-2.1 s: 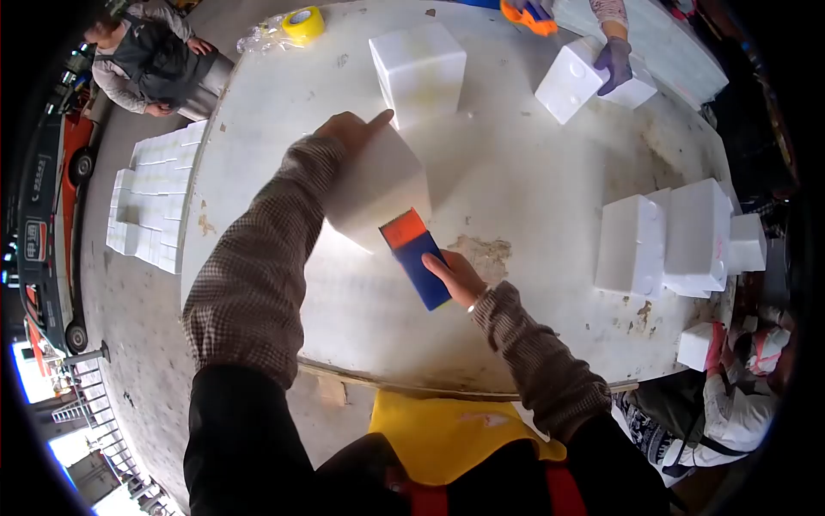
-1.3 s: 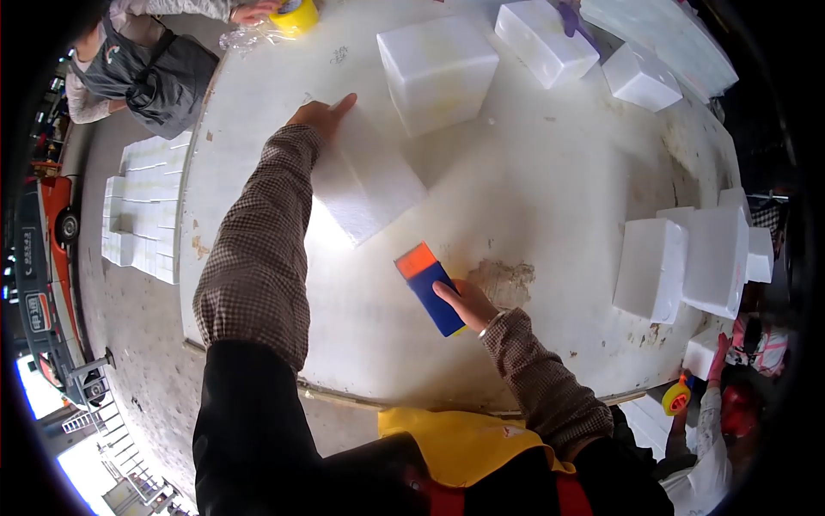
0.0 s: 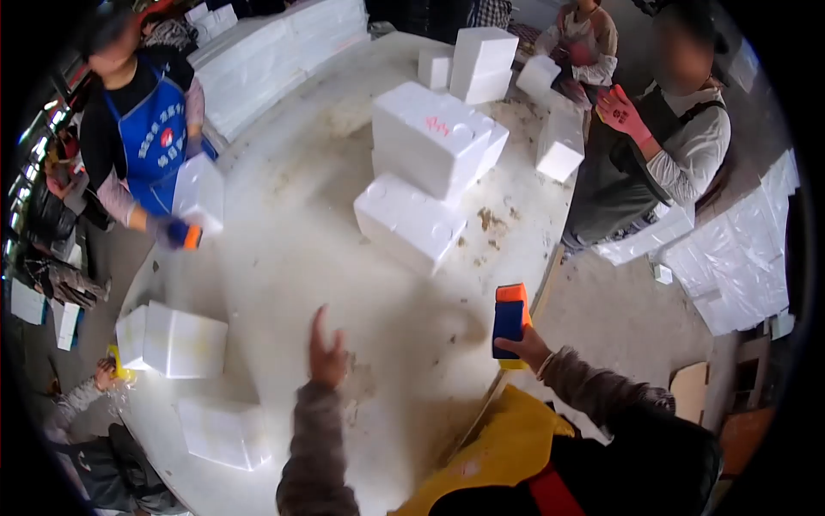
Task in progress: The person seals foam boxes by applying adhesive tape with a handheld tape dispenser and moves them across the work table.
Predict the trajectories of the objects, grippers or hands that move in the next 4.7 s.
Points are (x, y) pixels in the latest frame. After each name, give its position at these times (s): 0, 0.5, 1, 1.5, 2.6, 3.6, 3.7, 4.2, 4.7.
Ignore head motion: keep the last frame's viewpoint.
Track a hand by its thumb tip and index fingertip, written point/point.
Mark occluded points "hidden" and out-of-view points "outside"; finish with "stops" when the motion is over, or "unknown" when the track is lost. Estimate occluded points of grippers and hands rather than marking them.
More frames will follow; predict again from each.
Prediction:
blue and orange tape dispenser: (511, 325) (460, 273) (476, 370) (474, 419) (446, 419) (336, 380) (357, 391) (329, 350) (417, 355)
white foam box: (410, 223) (380, 301) (372, 392) (372, 392) (365, 381) (262, 336) (264, 336) (252, 328) (358, 394)
left hand: (327, 336)/(315, 312) (326, 330)/(326, 324) (391, 456)/(380, 428) (429, 415)/(437, 412) (336, 340)/(337, 367) (236, 353)/(237, 345) (232, 350)/(226, 342) (219, 343)/(226, 342) (414, 428)/(399, 420)
right hand: (498, 343)/(498, 336) (445, 295)/(458, 284) (517, 385)/(474, 370) (515, 431)/(470, 416) (456, 422)/(446, 415) (339, 382)/(344, 383) (350, 385)/(355, 387) (319, 347)/(336, 347) (431, 365)/(426, 347)

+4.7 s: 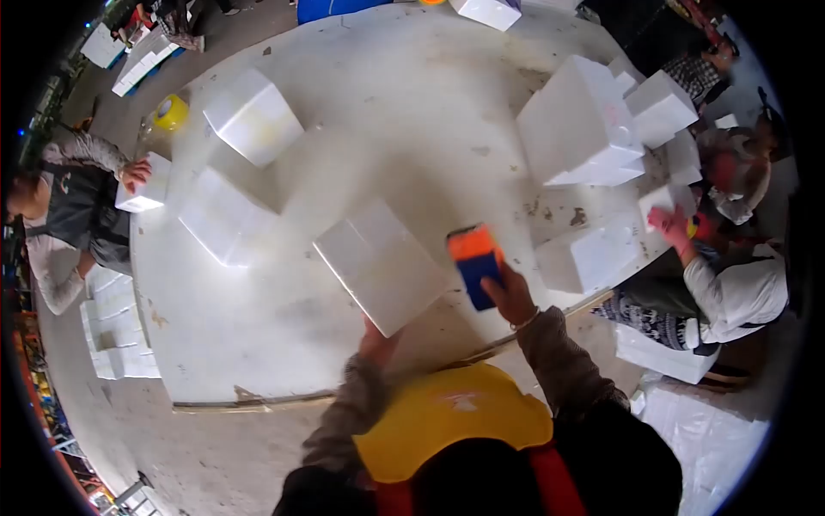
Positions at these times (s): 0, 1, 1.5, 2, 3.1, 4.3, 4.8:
blue and orange tape dispenser: (476, 264) (439, 335) (439, 331) (459, 345) (360, 253) (429, 315) (444, 327)
white foam box: (380, 266) (374, 267) (383, 271) (395, 275) (286, 168) (379, 244) (356, 214)
left hand: (401, 329)/(395, 313) (377, 273)/(378, 273) (341, 222)/(339, 220) (373, 201)/(354, 228) (282, 170)/(288, 119) (358, 167)/(350, 197) (348, 150)/(346, 176)
right hand: (482, 282)/(485, 265) (454, 347)/(445, 331) (446, 334)/(441, 328) (464, 344)/(459, 338) (364, 252)/(363, 252) (437, 314)/(436, 321) (449, 327)/(444, 319)

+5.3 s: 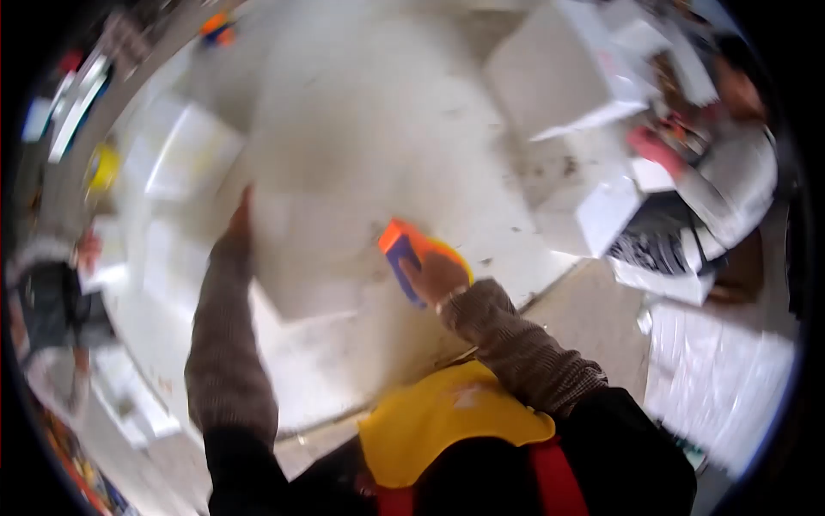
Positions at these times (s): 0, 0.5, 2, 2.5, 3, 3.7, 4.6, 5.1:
blue and orange tape dispenser: (410, 261) (622, 270) (617, 125) (562, 177) (606, 287) (568, 332) (516, 315) (507, 275)
white foam box: (307, 254) (281, 235) stops
white foam box with red writing: (574, 64) (574, 64) (561, 58) (524, 146) (467, 257) (467, 257) (472, 278) (463, 237)
left hand: (251, 182)/(277, 194) (326, 174)/(321, 154) (533, 11)/(532, 19) (495, 167)/(466, 162) (576, 354)/(561, 314) (539, 298)/(537, 298) (473, 217)/(440, 237) (441, 183)/(426, 190)
right hand: (401, 263)/(408, 254) (622, 263)/(615, 271) (602, 116)/(608, 121) (559, 163)/(559, 153) (615, 323)/(602, 282) (590, 357)/(565, 328) (525, 327)/(513, 312) (518, 272)/(500, 263)

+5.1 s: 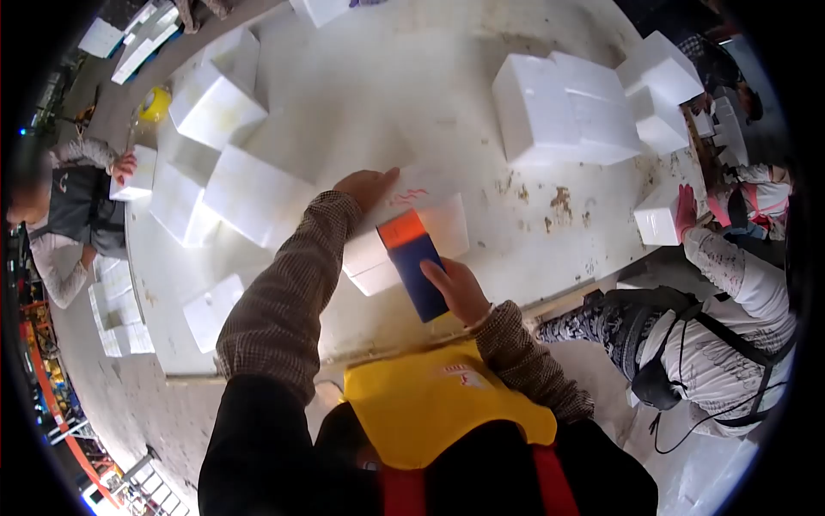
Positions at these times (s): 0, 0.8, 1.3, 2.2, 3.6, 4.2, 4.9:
blue and orange tape dispenser: (416, 264) (419, 268) (398, 221) (409, 182) (436, 328) (436, 321) (405, 256)
white foam box with red writing: (406, 230) (382, 188) (357, 131) (361, 136) (405, 250) (422, 253) (377, 184)
left hand: (394, 176)/(387, 182) (365, 235)/(351, 174) (327, 119)/(334, 110) (352, 115)/(352, 126) (375, 174)/(370, 175) (425, 179)/(391, 198) (383, 101)/(370, 112)
right hand: (421, 262)/(418, 255) (421, 261)/(422, 276) (404, 216)/(405, 228) (387, 179)/(398, 191) (443, 337)/(440, 331) (443, 335)/(439, 335) (412, 268)/(409, 252)

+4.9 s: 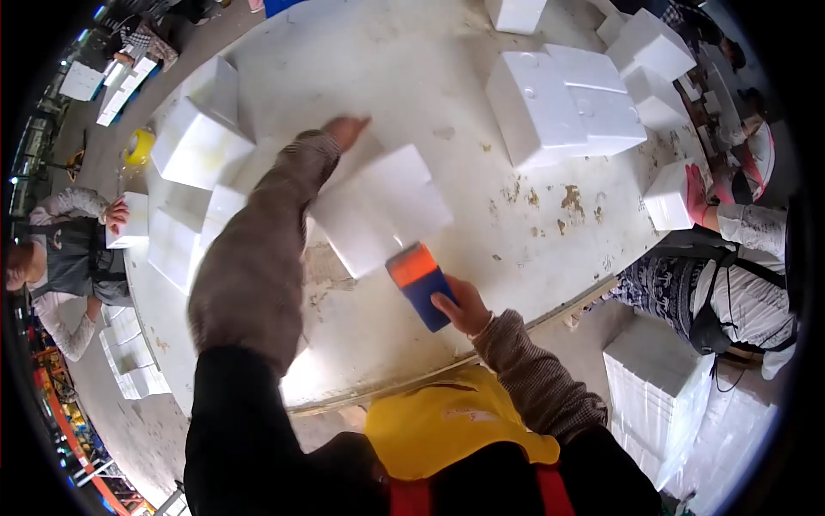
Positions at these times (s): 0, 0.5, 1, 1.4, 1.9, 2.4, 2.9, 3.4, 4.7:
blue and orange tape dispenser: (421, 285) (405, 268) (375, 202) (380, 209) (382, 213) (364, 185) (340, 153) (384, 214) (518, 244)
white foam box with red writing: (382, 210) (349, 149) (336, 122) (333, 110) (351, 116) (325, 118) (323, 116) (218, 241) (210, 237)
white foam box: (531, 110) (531, 110) (531, 110) (531, 110) (531, 110) (531, 110) (531, 110) (531, 110) (407, 277)
left hand: (375, 117)/(362, 131) (366, 126)/(345, 85) (338, 73)/(330, 76) (382, 154)/(347, 103) (329, 72)/(307, 57) (335, 50)/(319, 68) (323, 61)/(314, 76) (177, 184)/(171, 174) (325, 330)/(326, 315)
right hand: (431, 297)/(426, 279) (412, 274)/(410, 268) (377, 197)/(382, 210) (385, 206)/(388, 223) (384, 208)/(391, 233) (368, 187)/(377, 200) (342, 124)/(351, 128) (386, 222)/(400, 226) (511, 280)/(525, 253)

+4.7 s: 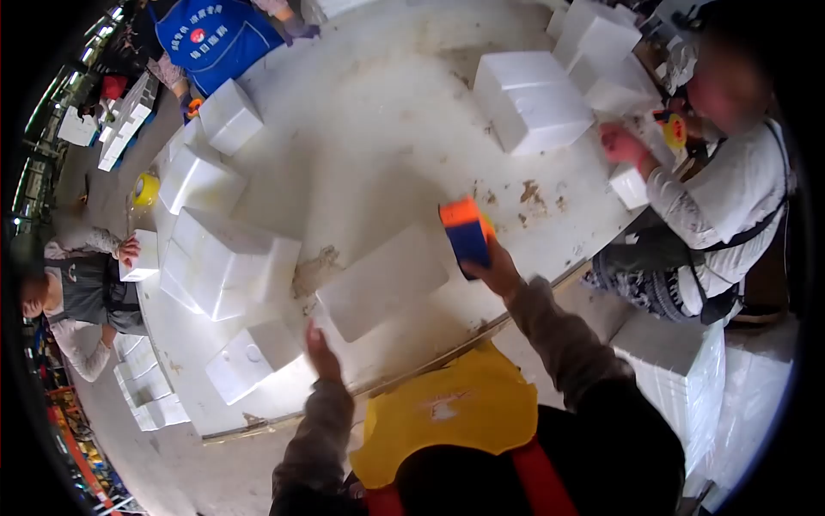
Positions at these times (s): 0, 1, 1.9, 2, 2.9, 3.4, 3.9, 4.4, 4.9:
blue and orange tape dispenser: (467, 236) (435, 372) (426, 342) (422, 337) (370, 262) (373, 278) (390, 288) (385, 218) (429, 316)
white foam box: (382, 281) (374, 292) (392, 286) (393, 286) (349, 231) (348, 231) (349, 223) (360, 213) (370, 211)
left hand: (312, 331)/(314, 319) (411, 351)/(417, 352) (378, 252)/(373, 249) (363, 254)/(356, 242) (336, 167)/(338, 175) (355, 169)/(340, 201) (365, 185)/(350, 208) (345, 159)/(354, 172) (342, 174)/(335, 187)
right hand: (463, 268)/(476, 243) (453, 406)/(436, 367) (432, 349)/(428, 333) (430, 347)/(427, 330) (373, 256)/(379, 278) (372, 277)/(382, 285) (395, 290)/(398, 290) (385, 204)/(387, 231) (431, 311)/(433, 324)

